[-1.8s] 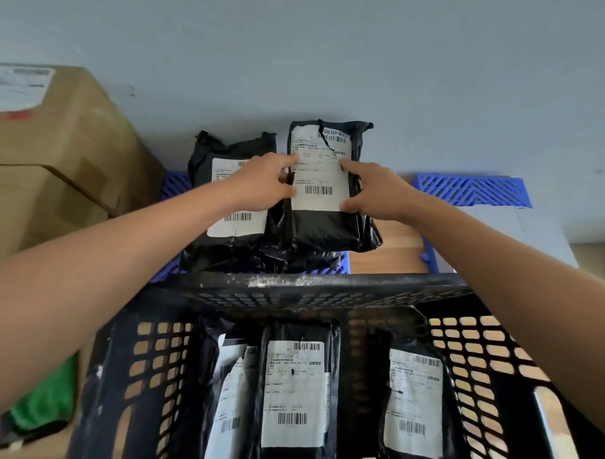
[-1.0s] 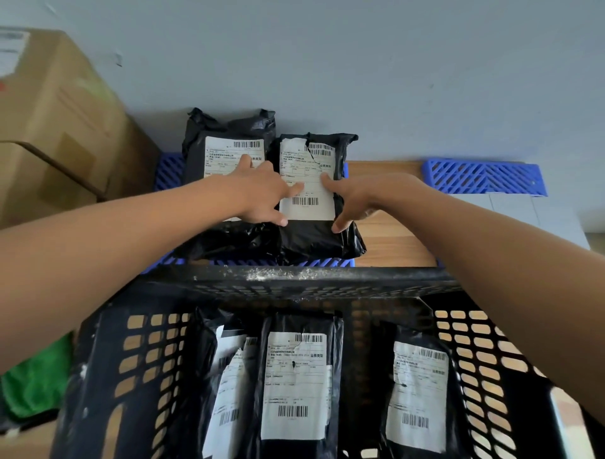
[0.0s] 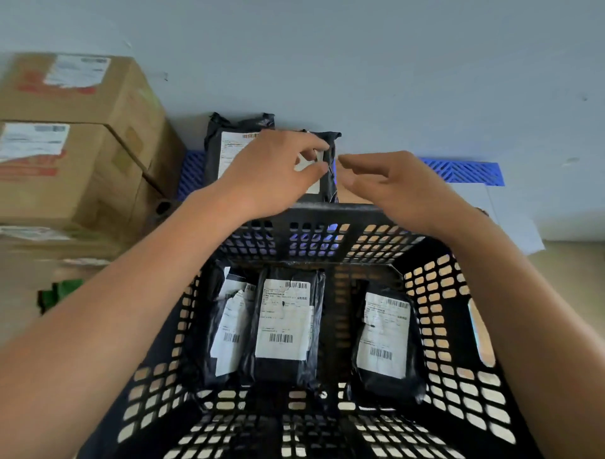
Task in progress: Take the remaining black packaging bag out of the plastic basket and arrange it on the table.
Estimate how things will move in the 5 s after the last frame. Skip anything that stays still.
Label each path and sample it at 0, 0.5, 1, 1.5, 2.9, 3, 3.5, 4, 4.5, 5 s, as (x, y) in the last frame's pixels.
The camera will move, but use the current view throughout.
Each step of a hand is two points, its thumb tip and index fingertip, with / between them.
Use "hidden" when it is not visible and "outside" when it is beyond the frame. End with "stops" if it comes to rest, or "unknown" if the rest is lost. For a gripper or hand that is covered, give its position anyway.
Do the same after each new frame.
black mailer bag with white label: (386, 341) (386, 341) (386, 341) (385, 339) (374, 328) (376, 324) (386, 312) (425, 331) (395, 310) (320, 214)
left hand: (326, 160)/(330, 145) (343, 287)/(345, 280) (359, 323)/(355, 311) (353, 327)/(348, 312) (358, 328)/(352, 311) (360, 326)/(355, 307) (354, 321)/(358, 295) (382, 368)/(396, 315) (345, 346)/(355, 293) (281, 258)/(281, 199)
right hand: (343, 174)/(332, 155) (393, 284)/(389, 265) (385, 327)/(391, 312) (392, 328)/(392, 314) (379, 324)/(386, 301) (381, 317)/(393, 288) (409, 326)/(445, 271) (462, 353)/(477, 305) (430, 332)/(429, 283) (348, 239)/(357, 182)

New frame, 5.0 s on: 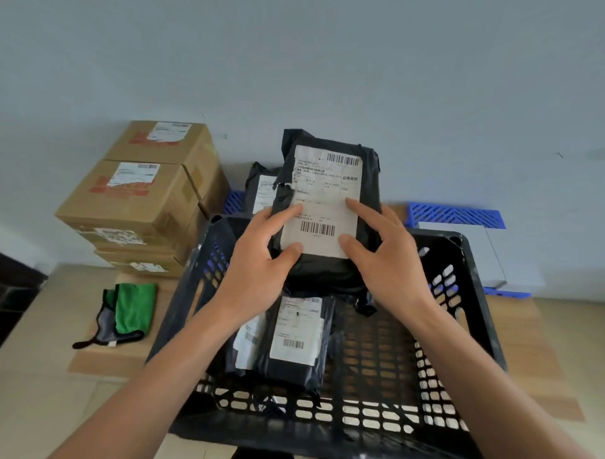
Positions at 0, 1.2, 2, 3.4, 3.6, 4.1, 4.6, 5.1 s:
black mailer bag with white label: (324, 213) (275, 186) (278, 192) (268, 180) stops
flat black mailer bag with punctured label: (298, 336) (298, 336) (298, 336) (298, 336) (298, 332) (297, 333) (316, 319) (343, 302)
left hand: (297, 243)/(300, 203) (258, 201)/(258, 177) (260, 201)/(264, 188) (295, 325)/(287, 302) (295, 327)/(285, 305) (291, 326)/(283, 305) (303, 314)/(298, 284) (334, 321)/(329, 287)
right hand: (343, 232)/(350, 195) (283, 194)/(282, 170) (287, 198)/(283, 181) (330, 332)/(327, 325) (323, 332)/(321, 329) (314, 336)/(308, 326) (333, 325)/(325, 310) (365, 312)/(362, 279)

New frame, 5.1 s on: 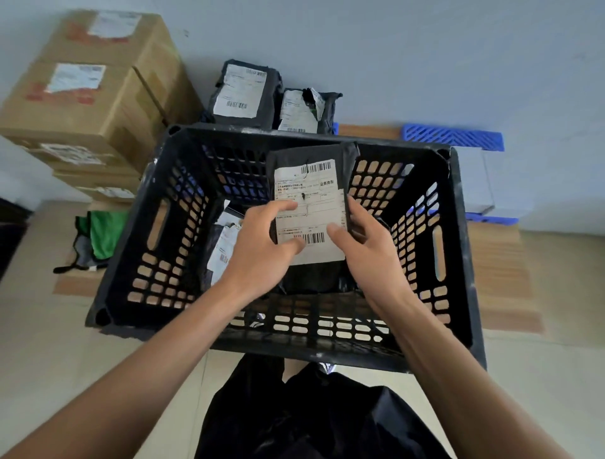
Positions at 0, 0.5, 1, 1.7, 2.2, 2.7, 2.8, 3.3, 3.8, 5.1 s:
flat black mailer bag with punctured label: (311, 218) (345, 205) (332, 166) (289, 6) (300, 70) (303, 104) (303, 105) (303, 105) (304, 97) (304, 97)
crumpled black mailer bag with peeling label: (222, 248) (222, 248) (222, 248) (222, 248) (222, 248) (222, 248) (222, 248) (222, 248) (222, 248) (241, 250)
left hand: (300, 236)/(296, 201) (325, 246)/(332, 202) (304, 209)/(305, 158) (265, 58)/outside (284, 89)/(287, 63) (284, 122)/(290, 99) (284, 123)/(291, 102) (284, 119)/(289, 103) (267, 74)/(274, 64) (228, 243)/(227, 219)
right hand: (332, 225)/(330, 190) (354, 245)/(379, 185) (339, 210)/(345, 160) (303, 50)/(303, 7) (308, 81)/(312, 61) (306, 123)/(315, 98) (307, 128)/(314, 101) (308, 127)/(312, 99) (300, 101)/(297, 81) (279, 255)/(269, 250)

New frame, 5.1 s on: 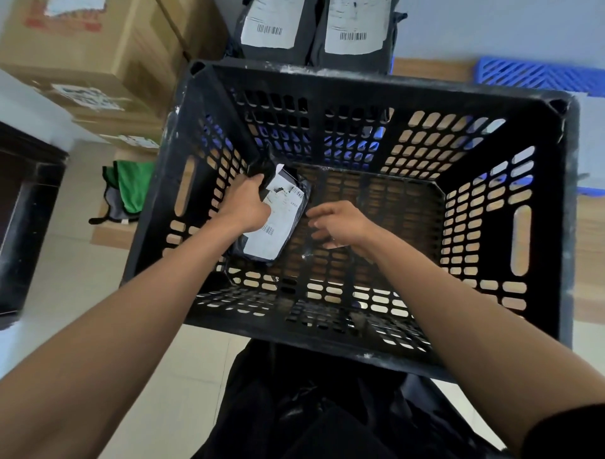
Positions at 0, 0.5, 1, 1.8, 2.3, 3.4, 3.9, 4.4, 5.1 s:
crumpled black mailer bag with peeling label: (274, 214) (279, 215) (287, 212) (366, 172) (348, 111) outside outside outside outside
left hand: (261, 206)/(259, 178) (261, 218)/(268, 172) (279, 209)/(282, 164) (328, 183)/(346, 152) (318, 154)/(323, 104) (263, 7)/outside (262, 11)/outside (210, 13)/outside (45, 145)/(44, 113)
right hand: (316, 223)/(306, 216) (323, 229)/(312, 223) (337, 219)/(328, 205) (391, 209)/(406, 143) (394, 145)/(400, 82) (292, 1)/outside (296, 9)/outside (248, 11)/outside (66, 132)/(66, 98)

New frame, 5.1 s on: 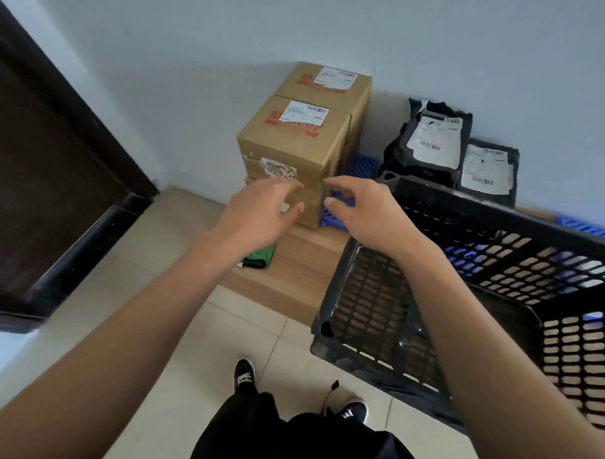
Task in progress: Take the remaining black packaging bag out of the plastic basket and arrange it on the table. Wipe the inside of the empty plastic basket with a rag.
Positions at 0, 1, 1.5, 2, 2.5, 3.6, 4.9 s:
green and grey rag: (259, 256) (259, 256) (255, 245) (257, 263) (261, 223) (453, 201) (445, 192)
left hand: (304, 201)/(303, 181) (202, 258)/(211, 251) (202, 274)/(209, 266) (206, 274)/(215, 265) (202, 251)/(216, 239) (361, 204)/(369, 186) (404, 198)/(394, 194)
right hand: (328, 198)/(326, 177) (239, 260)/(252, 240) (232, 261)/(241, 245) (251, 273)/(249, 265) (249, 238)/(260, 215) (453, 218)/(481, 185) (431, 192)/(424, 170)

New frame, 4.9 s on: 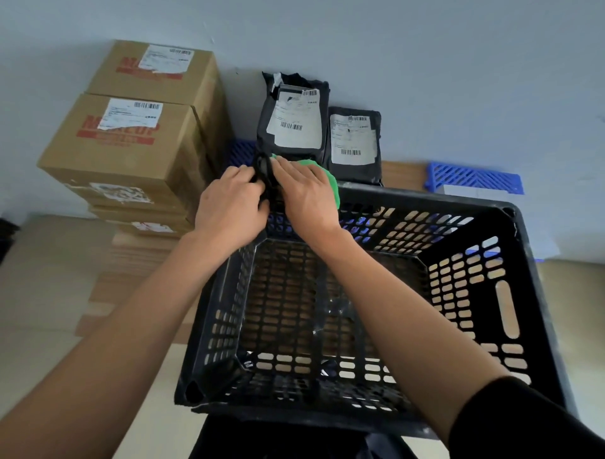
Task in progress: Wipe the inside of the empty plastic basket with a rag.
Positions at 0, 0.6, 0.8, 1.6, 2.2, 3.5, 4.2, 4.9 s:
green and grey rag: (307, 180) (367, 184) (356, 184) (363, 189) (419, 196) (485, 202) (469, 198) (513, 232)
left hand: (263, 200)/(254, 197) (271, 207)/(258, 168) (271, 204)/(258, 168) (269, 205)/(257, 169) (369, 219)/(361, 182) (365, 225)/(363, 184) (423, 235)/(431, 183) (421, 237)/(436, 191)
right hand: (289, 186)/(278, 162) (366, 195)/(351, 176) (345, 195)/(332, 172) (358, 193)/(345, 173) (413, 202)/(401, 181) (499, 216)/(487, 209) (457, 207)/(448, 191) (536, 251)/(523, 243)

